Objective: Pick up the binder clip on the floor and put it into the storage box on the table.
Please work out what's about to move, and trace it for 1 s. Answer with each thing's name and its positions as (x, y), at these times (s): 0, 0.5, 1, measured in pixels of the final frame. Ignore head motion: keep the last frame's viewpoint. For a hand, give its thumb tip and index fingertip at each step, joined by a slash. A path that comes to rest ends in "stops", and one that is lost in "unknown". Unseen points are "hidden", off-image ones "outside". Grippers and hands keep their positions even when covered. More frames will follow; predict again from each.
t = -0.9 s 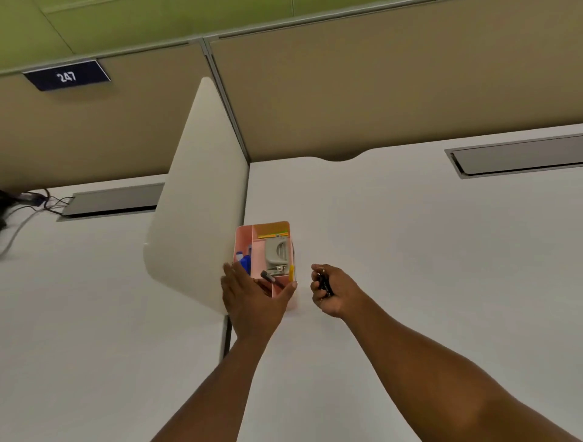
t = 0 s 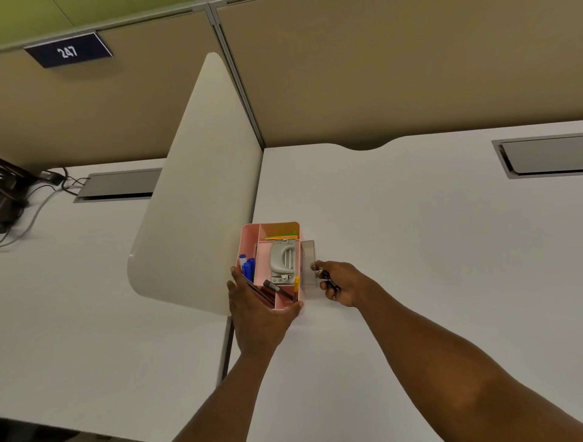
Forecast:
bunch of black binder clips: (329, 280) (339, 257) (311, 263)
right hand: (317, 265)/(311, 271) (338, 240)/(333, 245) (335, 232)/(321, 233)

